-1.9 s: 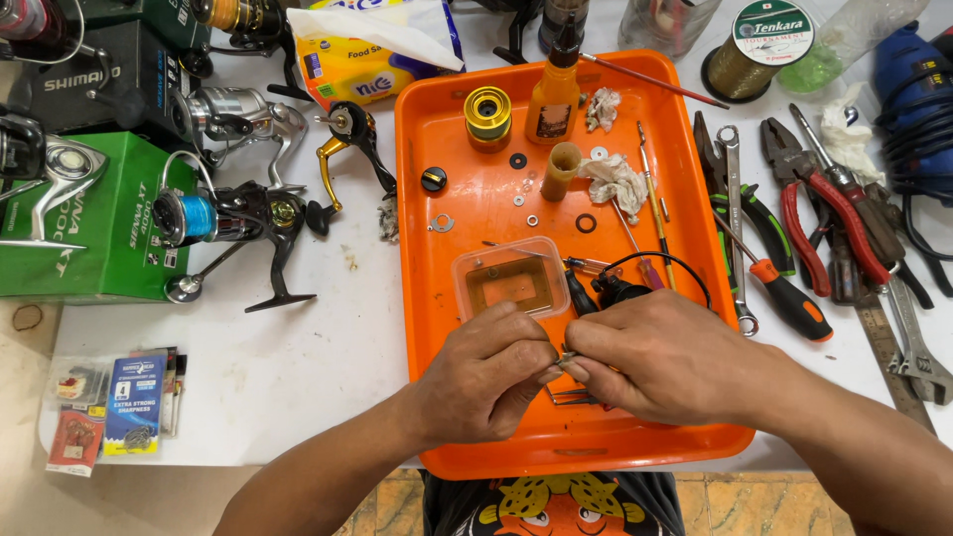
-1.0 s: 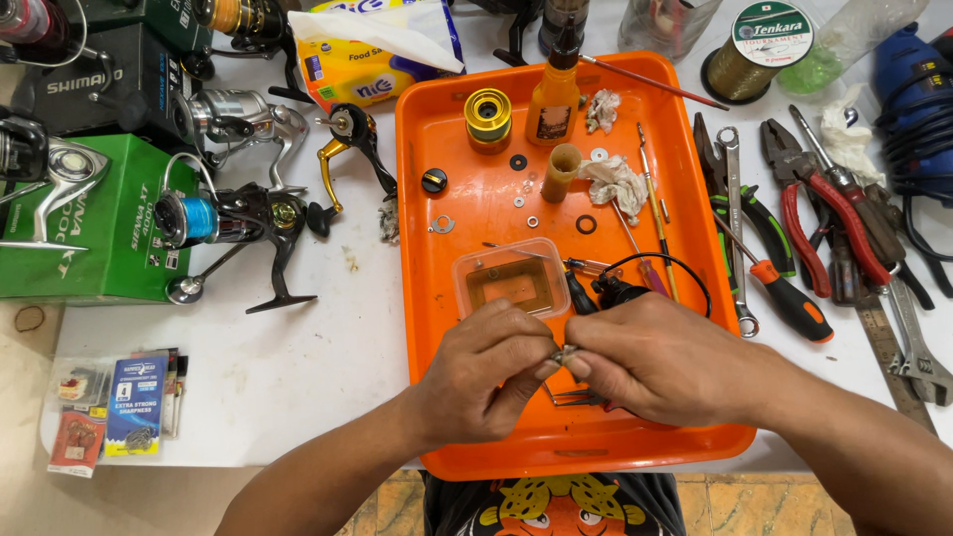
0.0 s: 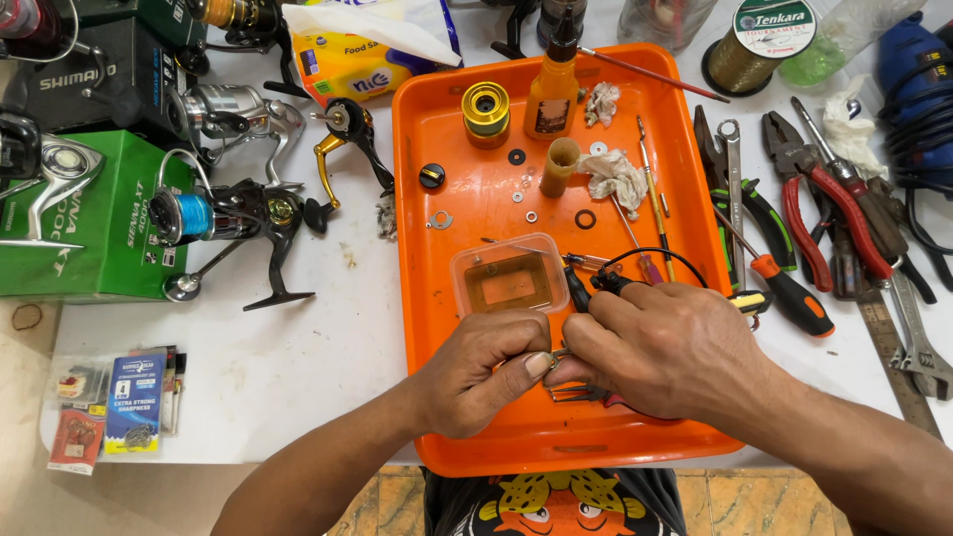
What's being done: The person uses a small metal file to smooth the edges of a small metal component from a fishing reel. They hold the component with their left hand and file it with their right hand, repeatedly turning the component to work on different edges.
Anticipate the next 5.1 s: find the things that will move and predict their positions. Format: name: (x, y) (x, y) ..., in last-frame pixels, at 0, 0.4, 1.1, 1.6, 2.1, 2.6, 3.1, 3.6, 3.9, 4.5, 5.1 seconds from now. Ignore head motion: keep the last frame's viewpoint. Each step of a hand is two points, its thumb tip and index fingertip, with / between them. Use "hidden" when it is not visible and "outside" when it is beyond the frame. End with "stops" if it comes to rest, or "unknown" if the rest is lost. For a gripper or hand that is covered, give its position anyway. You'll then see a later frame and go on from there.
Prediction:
small file tool with yellow and black handle: (748, 302) (750, 301) (756, 300) (752, 302) (752, 302) (751, 304) (756, 309) (746, 301) (611, 359) (593, 337) (757, 310)
left hand: (542, 357)/(525, 378) (545, 358)/(520, 379) (547, 360)/(519, 379) (544, 359)/(520, 378) (545, 356)/(525, 378) (544, 359)/(527, 379) (548, 354)/(530, 375) (539, 355)/(540, 372) (540, 349)/(549, 361) (546, 343)/(546, 357) (547, 346)/(539, 362)
right hand: (550, 369)/(605, 341) (550, 373)/(606, 342) (549, 376)/(615, 345) (549, 374)/(611, 350) (550, 370)/(608, 345) (548, 377)/(611, 345) (555, 368)/(609, 344) (554, 373)/(617, 341) (588, 360)/(577, 337) (569, 370)/(603, 322) (551, 365)/(604, 332)

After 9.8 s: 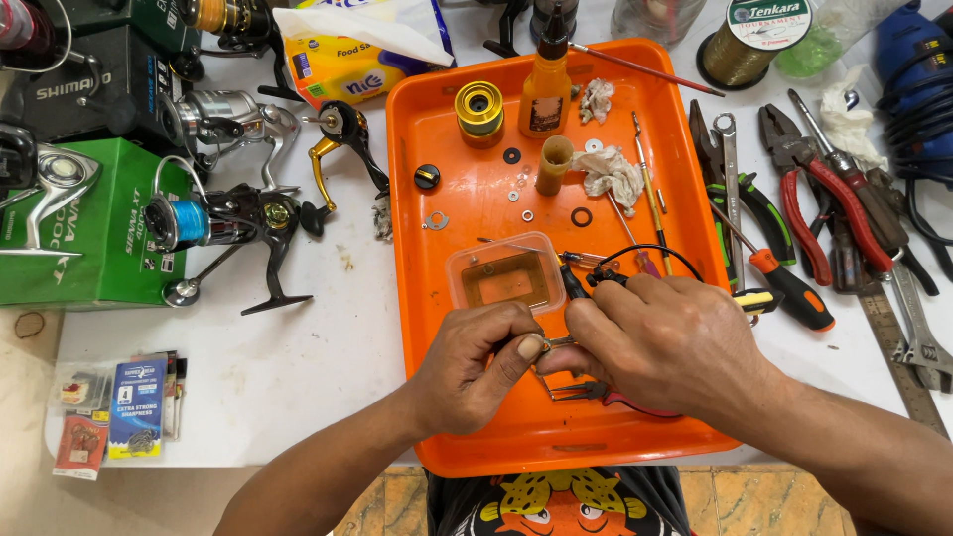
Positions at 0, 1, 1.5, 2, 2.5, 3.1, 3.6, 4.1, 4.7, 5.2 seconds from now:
small file tool with yellow and black handle: (752, 301) (592, 339) (599, 335) (740, 302) (757, 306) (757, 301) (758, 302) (757, 302) (605, 330) (587, 320)
left hand: (534, 341)/(531, 359) (526, 334)/(535, 348) (550, 346)/(556, 356) (538, 339)/(537, 354) (540, 340)/(542, 354) (540, 340)/(539, 355) (541, 339)/(540, 355) (540, 338)/(542, 352) (545, 340)/(566, 344) (538, 330)/(542, 341)
right hand: (542, 361)/(611, 334) (559, 355)/(574, 318) (573, 349)/(567, 327) (552, 348)/(593, 323) (551, 349)/(605, 329) (543, 347)/(608, 324) (546, 347)/(607, 326) (547, 346)/(605, 329) (570, 344)/(561, 320) (562, 352)/(601, 313)

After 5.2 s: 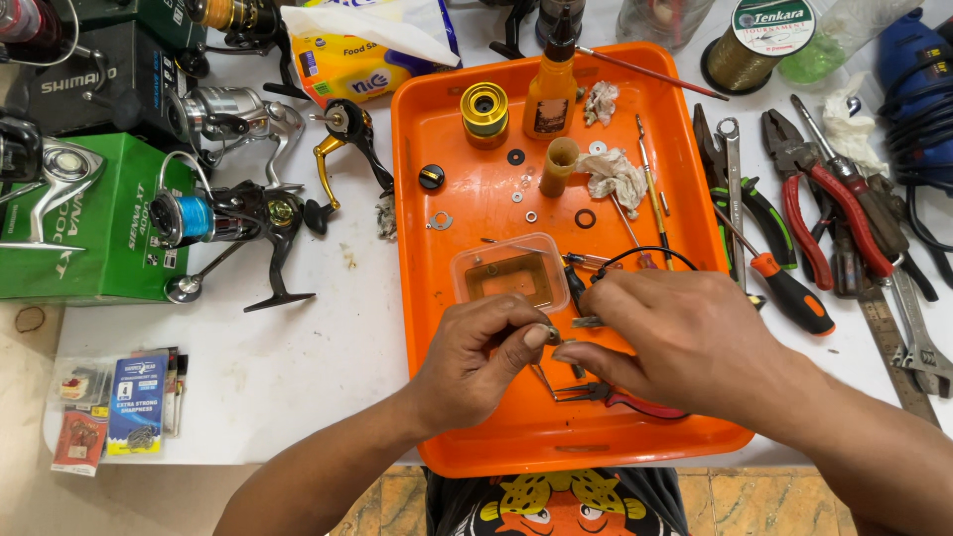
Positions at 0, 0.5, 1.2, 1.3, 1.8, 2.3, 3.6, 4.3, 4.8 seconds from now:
small metal reel component: (552, 333) (554, 338) (554, 352) (554, 350) (551, 346) (551, 342) (555, 340) (554, 343) (557, 353)
small file tool with yellow and black handle: (590, 322) (761, 309) (753, 305) (752, 305) (756, 298) (754, 304) (751, 312) (754, 308) (752, 300)
left hand: (541, 331)/(545, 342) (549, 337)/(543, 348) (544, 348)/(536, 364) (544, 348)/(536, 364) (541, 343)/(536, 359) (542, 339)/(537, 356) (546, 335)/(541, 351) (546, 340)/(541, 356) (547, 351)/(541, 363)
right hand: (564, 354)/(604, 315) (553, 346)/(611, 329) (554, 362)/(606, 337) (553, 359)/(605, 334) (551, 357)/(611, 331) (553, 353)/(604, 335) (561, 363)/(594, 319) (556, 357)/(606, 339) (552, 372)/(604, 335)

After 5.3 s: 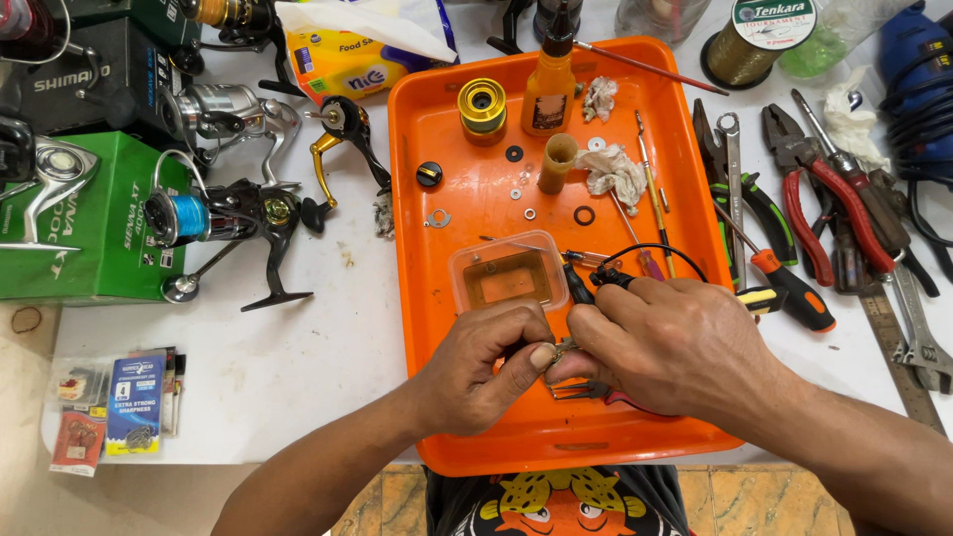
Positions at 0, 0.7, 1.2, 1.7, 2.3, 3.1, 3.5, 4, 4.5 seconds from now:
small file tool with yellow and black handle: (756, 298) (754, 295) (749, 300) (750, 293) (755, 296) (754, 296) (755, 299) (733, 288) (616, 326)
left hand: (549, 346)/(538, 363) (546, 353)/(538, 368) (545, 350)/(535, 363) (546, 353)/(538, 369) (546, 355)/(539, 373) (543, 356)/(539, 373) (547, 351)/(536, 367) (539, 339)/(534, 355) (551, 344)/(557, 351)
right hand: (553, 366)/(601, 330) (549, 367)/(606, 335) (551, 371)/(610, 347) (541, 382)/(608, 335) (551, 369)/(611, 339) (546, 377)/(611, 340) (553, 372)/(612, 343) (560, 404)/(615, 339) (568, 341)/(577, 335)

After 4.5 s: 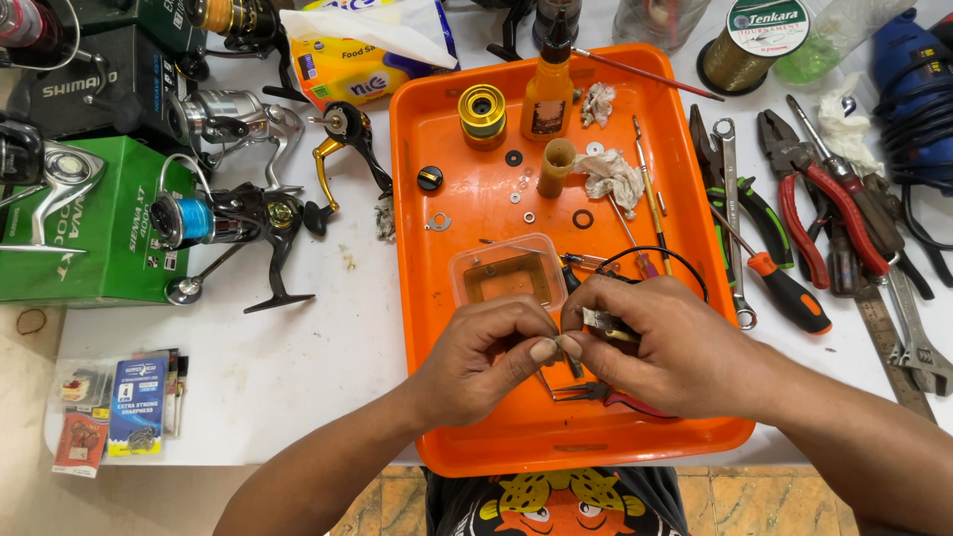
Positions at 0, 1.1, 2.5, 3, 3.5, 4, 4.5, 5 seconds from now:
small file tool with yellow and black handle: (614, 328) (744, 303) (739, 294) stops
left hand: (550, 345)/(555, 352) (542, 345)/(531, 360) stops
right hand: (566, 342)/(575, 337) (554, 356)/(602, 330) stops

